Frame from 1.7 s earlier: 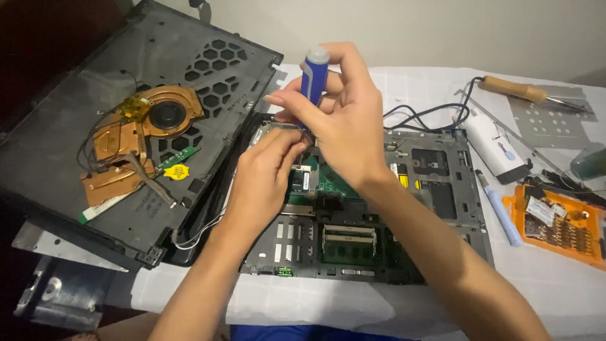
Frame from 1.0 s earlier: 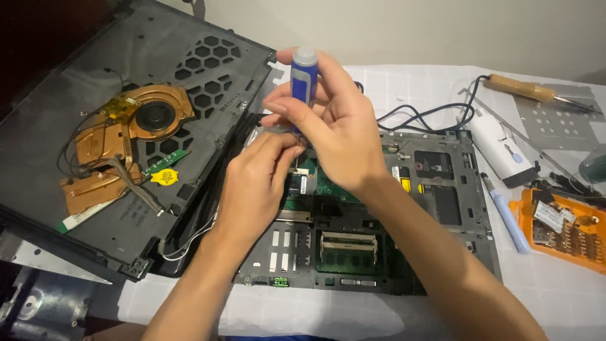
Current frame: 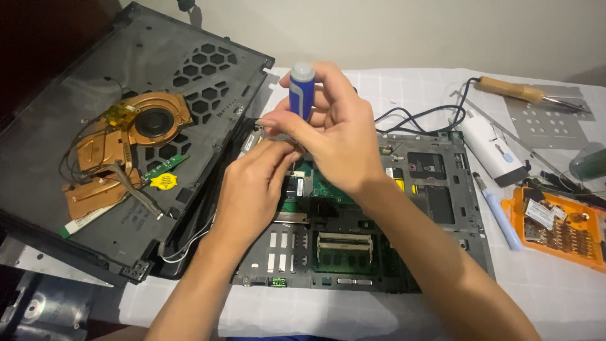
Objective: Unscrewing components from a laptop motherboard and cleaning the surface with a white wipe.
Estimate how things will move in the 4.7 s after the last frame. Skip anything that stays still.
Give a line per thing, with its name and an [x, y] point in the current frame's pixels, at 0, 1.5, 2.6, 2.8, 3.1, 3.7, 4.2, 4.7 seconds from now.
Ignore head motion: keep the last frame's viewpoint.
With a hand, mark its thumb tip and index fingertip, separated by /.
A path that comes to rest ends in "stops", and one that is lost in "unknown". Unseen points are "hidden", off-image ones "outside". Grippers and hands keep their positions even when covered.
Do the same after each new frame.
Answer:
blue and grey screwdriver: [301, 99] [301, 102] [301, 102] [301, 101] [314, 96] [362, 65] [364, 66] [326, 83]
left hand: [293, 156]/[296, 153] [299, 154]/[300, 144] [295, 157]/[304, 155] [294, 156]/[300, 163] [299, 161]/[297, 154] [272, 184]/[286, 179] [269, 178]/[287, 170] [308, 166]/[314, 158]
right hand: [267, 120]/[286, 89] [285, 137]/[297, 111] [288, 137]/[292, 119] [284, 137]/[301, 124] [296, 122]/[301, 103] [339, 75]/[344, 66] [342, 75]/[346, 65] [306, 100]/[309, 88]

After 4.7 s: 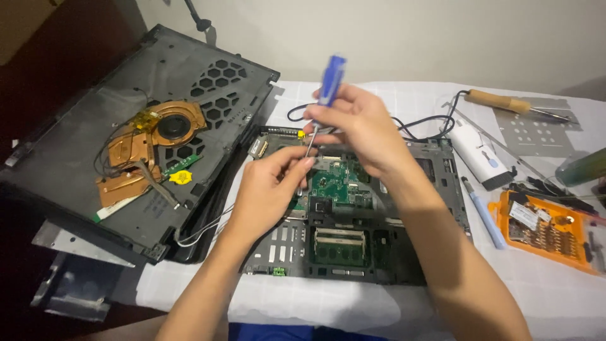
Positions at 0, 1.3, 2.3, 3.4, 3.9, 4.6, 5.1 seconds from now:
blue and grey screwdriver: [328, 91] [407, 284] [428, 256] [438, 249] [486, 279] [498, 234] [479, 229]
green spray bottle with black cap: [584, 168] [584, 168] [584, 168] [584, 168] [584, 168] [584, 168] outside
left hand: [311, 163]/[316, 157] [345, 283]/[328, 286] [360, 260]/[371, 252] [376, 256]/[391, 250] [451, 251]/[444, 245] [477, 206]/[477, 205] [455, 190]/[472, 176]
right hand: [309, 105]/[313, 96] [393, 281]/[400, 265] [407, 263]/[427, 251] [399, 252]/[426, 248] [461, 281]/[461, 258] outside outside

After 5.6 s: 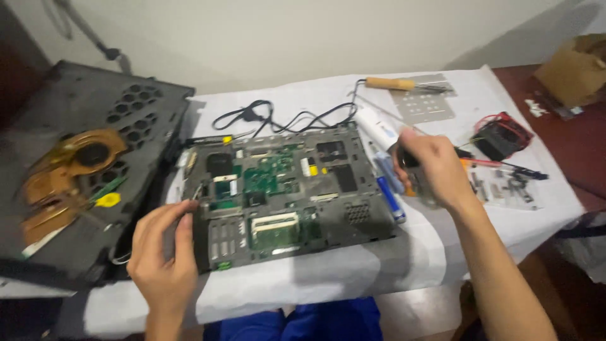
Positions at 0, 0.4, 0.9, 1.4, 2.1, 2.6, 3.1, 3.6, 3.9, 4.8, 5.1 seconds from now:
green spray bottle with black cap: [417, 169] [422, 181] [410, 187] [355, 199] [302, 157] [270, 146] [247, 211] [437, 197] [454, 168] [400, 138] [389, 150]
left hand: [181, 216]/[187, 206] [150, 238]/[143, 226] [124, 261]/[119, 248] [96, 287]/[88, 279] [76, 331]/[59, 296] [94, 339]/[61, 293] [159, 338]/[106, 274] [135, 330]/[77, 276] [134, 254]/[138, 270] unknown
right hand: [402, 130]/[401, 172] [408, 157]/[427, 199] [396, 171]/[419, 202] [334, 188]/[355, 213] [293, 142]/[309, 169] [256, 137]/[281, 163] [230, 207]/[265, 223] [475, 148]/[423, 184] [512, 128]/[452, 155] [393, 119]/[392, 151] [374, 144]/[386, 162]

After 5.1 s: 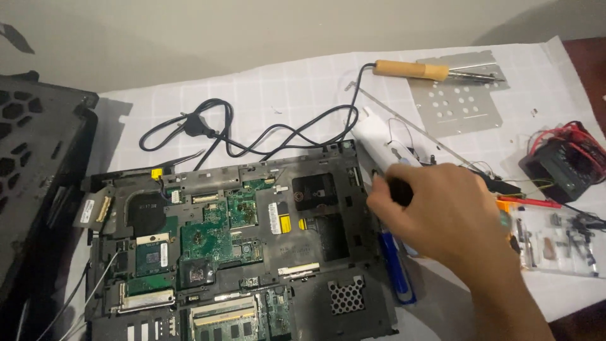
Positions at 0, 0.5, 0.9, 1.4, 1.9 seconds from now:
green spray bottle with black cap: [400, 192] [527, 104] [487, 117] [481, 118] [490, 123]
right hand: [378, 183]/[394, 207] [583, 63]/[574, 66] [499, 68]/[536, 64] [485, 82]/[511, 71] [497, 82]/[538, 61]

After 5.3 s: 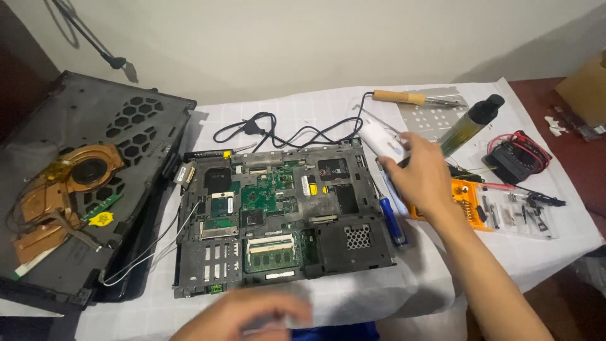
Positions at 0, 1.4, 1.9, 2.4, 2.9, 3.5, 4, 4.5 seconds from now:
white cleaning brush tool: [384, 142] [360, 164] [349, 145] [384, 219] [309, 143] [334, 156] [327, 136] [339, 141]
left hand: [289, 338]/[311, 316] [378, 174]/[358, 166] [361, 160]/[349, 144] [382, 233]/[385, 217] [327, 156]/[317, 139] [343, 173]/[332, 158] [344, 157]/[329, 147] [353, 169]/[332, 162]
right hand: [380, 161]/[400, 138] [377, 151]/[360, 146] [375, 145]/[360, 141] [358, 152]/[354, 145] [358, 150]/[354, 139] stops

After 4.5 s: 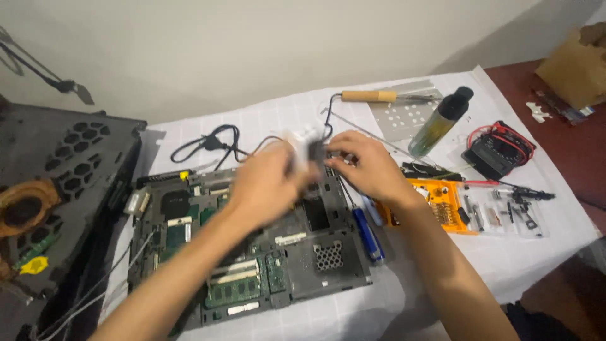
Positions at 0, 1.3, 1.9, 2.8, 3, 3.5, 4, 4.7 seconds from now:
white cleaning brush tool: [306, 152] [268, 200] [305, 217] [287, 211] [288, 229] [311, 249] [360, 243] [363, 233]
left hand: [317, 183]/[297, 177] [278, 216]/[256, 215] [313, 238]/[305, 218] [294, 228]/[283, 207] [297, 245]/[286, 219] [320, 270]/[297, 263] [356, 267]/[349, 230] [356, 249]/[347, 216]
right hand: [330, 163]/[325, 150] [326, 161]/[322, 152] [325, 161]/[321, 152] [324, 169]/[319, 154] [335, 239]/[319, 195] [343, 297]/[330, 227] [344, 296]/[340, 208] [349, 291]/[366, 242]

